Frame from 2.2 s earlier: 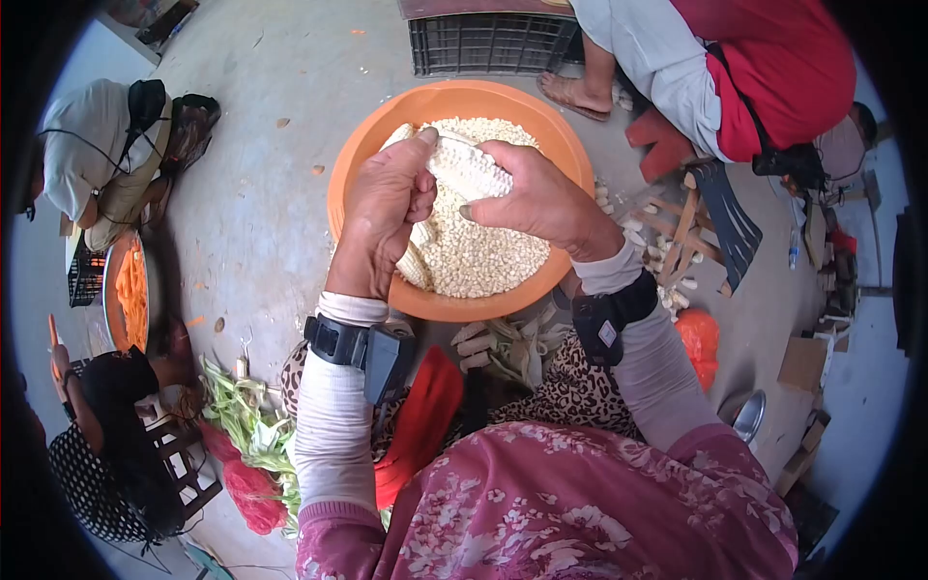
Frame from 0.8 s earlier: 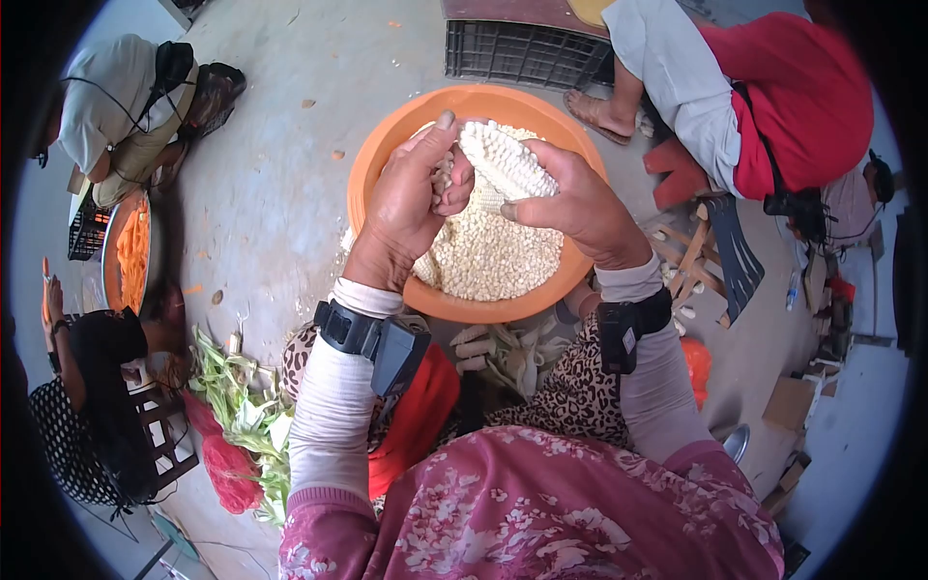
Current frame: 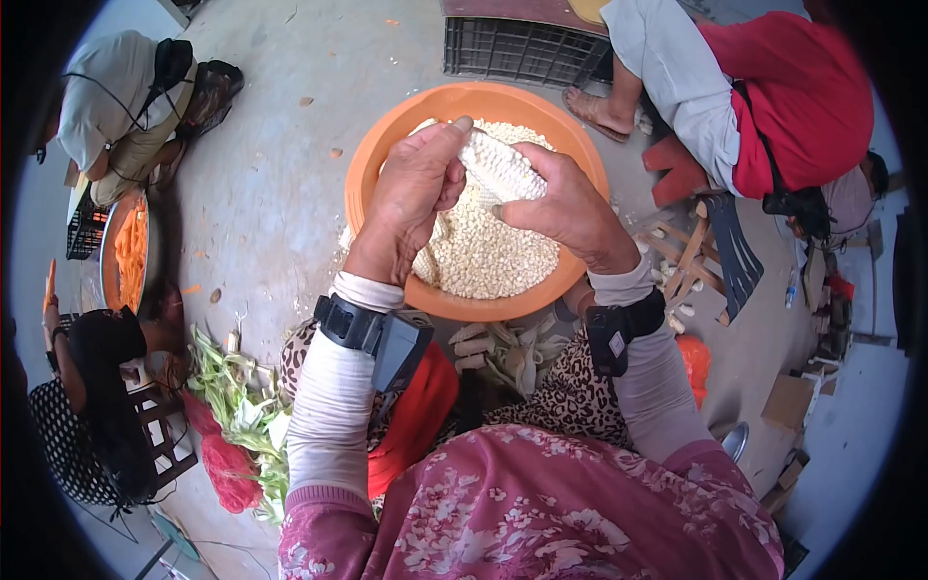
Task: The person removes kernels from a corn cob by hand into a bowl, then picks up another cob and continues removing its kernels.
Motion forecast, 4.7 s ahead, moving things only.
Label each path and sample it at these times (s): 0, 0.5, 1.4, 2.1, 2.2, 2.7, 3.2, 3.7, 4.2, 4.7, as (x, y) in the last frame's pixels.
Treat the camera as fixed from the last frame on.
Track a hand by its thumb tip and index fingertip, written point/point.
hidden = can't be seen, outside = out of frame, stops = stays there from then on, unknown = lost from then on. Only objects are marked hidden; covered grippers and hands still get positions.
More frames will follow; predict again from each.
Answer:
left hand: (463, 123)/(471, 141) (451, 110)/(462, 133) (489, 132)/(485, 144) (486, 131)/(487, 137) (490, 136)/(490, 142) (445, 118)/(458, 139) (484, 137)/(490, 132) (472, 123)/(476, 142) (449, 117)/(459, 146) (465, 144)/(477, 136)
right hand: (508, 211)/(490, 165) (513, 194)/(497, 152) (506, 211)/(488, 170) (512, 206)/(491, 165) (509, 208)/(488, 165) (508, 200)/(491, 162) (512, 201)/(497, 165) (504, 208)/(494, 168) (503, 200)/(501, 153) (502, 192)/(506, 150)

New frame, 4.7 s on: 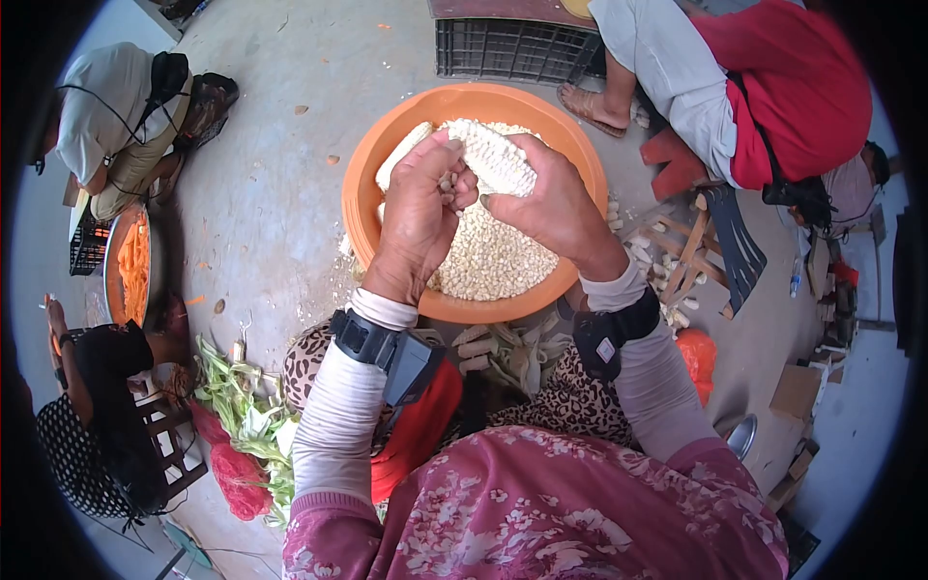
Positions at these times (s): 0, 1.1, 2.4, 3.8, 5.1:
left hand: (453, 149)/(465, 141) (437, 130)/(446, 148) (474, 137)/(469, 172) (460, 153)/(469, 149) (472, 167)/(476, 152)
right hand: (493, 196)/(496, 153) (496, 198)/(487, 163) (497, 208)/(498, 155) (499, 192)/(511, 137) (505, 184)/(521, 129)

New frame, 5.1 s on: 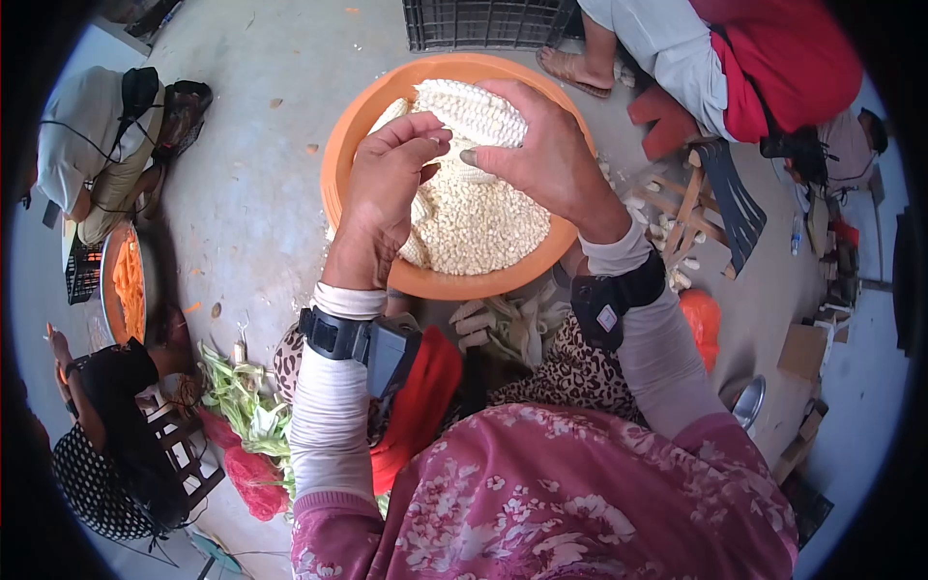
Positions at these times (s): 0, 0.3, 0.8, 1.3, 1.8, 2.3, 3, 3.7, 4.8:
white corn cob, partly shelled: (471, 113) (465, 116) (449, 121) (483, 147) (498, 155) (487, 152) (498, 162) (501, 175) (428, 142)
left hand: (438, 137)/(442, 122) (447, 130)/(458, 125) (420, 117)/(455, 115) (454, 123)/(499, 137) (473, 124)/(508, 148) (461, 121)/(500, 142) (477, 130)/(507, 156) (486, 136)/(509, 164) (377, 92)/(409, 101)
right hand: (475, 151)/(487, 91) (469, 150)/(485, 84) (481, 109)/(483, 121) (526, 81)/(486, 86) (527, 85)/(497, 94) (533, 88)/(493, 82) (531, 87)/(497, 88) (511, 98)/(489, 98) (473, 126)/(460, 123)

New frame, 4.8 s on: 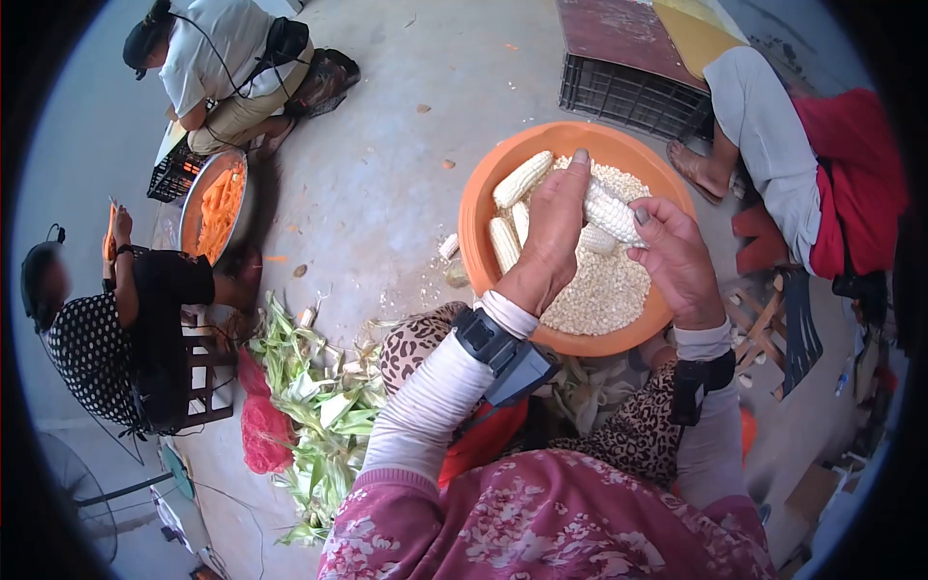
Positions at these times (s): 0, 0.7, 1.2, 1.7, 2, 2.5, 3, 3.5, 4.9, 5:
white corn cob, partly shelled: (605, 210) (619, 200) (596, 198) (586, 201) (581, 203) (588, 200) (586, 199) (596, 203) (603, 215) (605, 219)
left hand: (580, 154)/(598, 171) (597, 124)/(614, 153) (578, 125)/(601, 157) (574, 133)/(586, 157) (572, 136)/(584, 157) (579, 136)/(591, 157) (577, 133)/(590, 156) (586, 137)/(599, 159) (602, 152)/(614, 167) (602, 153)/(612, 167)
right hand: (644, 212)/(630, 204) (644, 203)/(619, 219) (633, 195)/(602, 225) (598, 207)/(589, 236) (599, 209)/(588, 235) (605, 216)/(588, 234) (607, 216)/(592, 240) (630, 193)/(607, 229) (639, 185)/(608, 213) (637, 184)/(612, 227)

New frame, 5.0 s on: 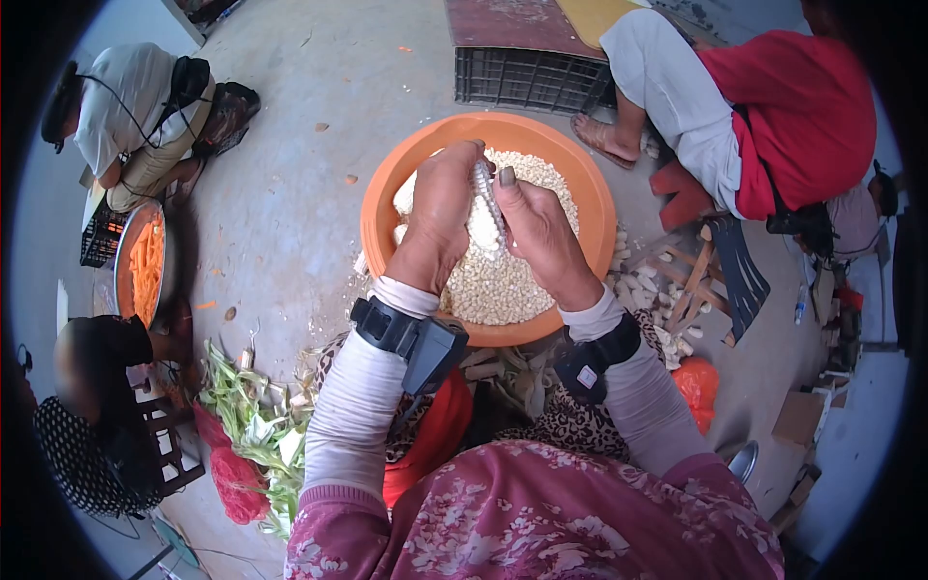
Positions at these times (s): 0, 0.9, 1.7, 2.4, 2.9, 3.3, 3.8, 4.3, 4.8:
white corn cob, partly shelled: (484, 210) (483, 212) (475, 208) (464, 191) (469, 187) (473, 179) (479, 167) (466, 183) (456, 184)
left hand: (472, 143)/(486, 155) (471, 150)/(479, 154) (462, 146)/(470, 152) (438, 130)/(450, 144) (430, 123)/(451, 144) (421, 126)/(462, 134) (384, 127)/(428, 130) (412, 124)/(462, 142) (418, 132)/(451, 145)
right hand: (507, 169)/(493, 217) (508, 177)/(489, 197) (487, 197)/(480, 206) (504, 181)/(489, 199) (494, 202)/(492, 195) (501, 198)/(493, 187) (529, 183)/(504, 174) (500, 187)/(489, 201) (492, 185)/(484, 194)

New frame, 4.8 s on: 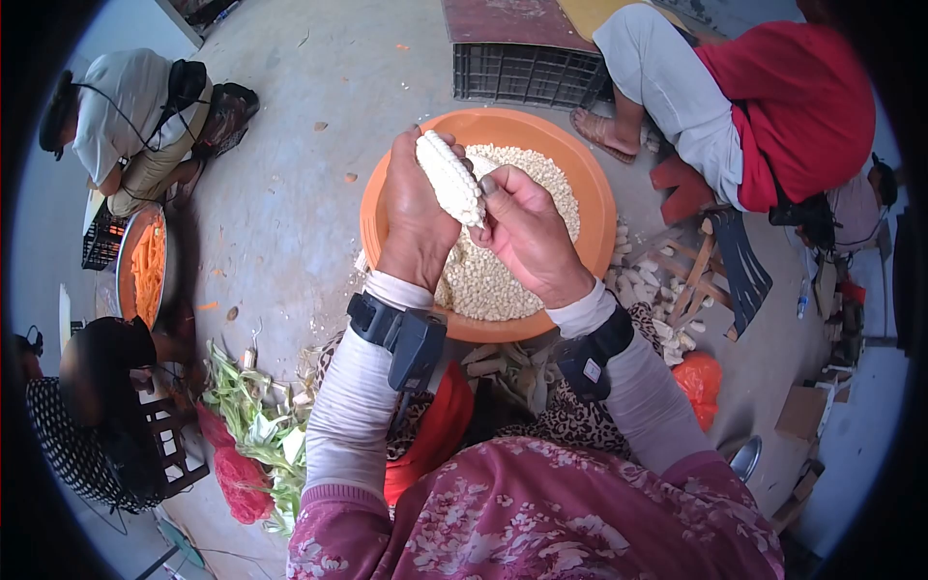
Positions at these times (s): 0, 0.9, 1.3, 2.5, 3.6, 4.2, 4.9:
white corn cob, partly shelled: (451, 180) (457, 185) (459, 186) (467, 194) (477, 202) (492, 211) (500, 220)
left hand: (412, 129)/(446, 141) (424, 128)/(452, 140) (432, 125)/(460, 140) (453, 132)/(474, 153) (456, 143)/(479, 158) (481, 144)/(506, 158) (494, 154)/(519, 167)
right hand: (487, 180)/(479, 189) (488, 177)/(472, 202) (491, 172)/(475, 206) (490, 187)/(490, 219) (494, 178)/(487, 212) (509, 164)/(500, 208) (529, 152)/(502, 202)

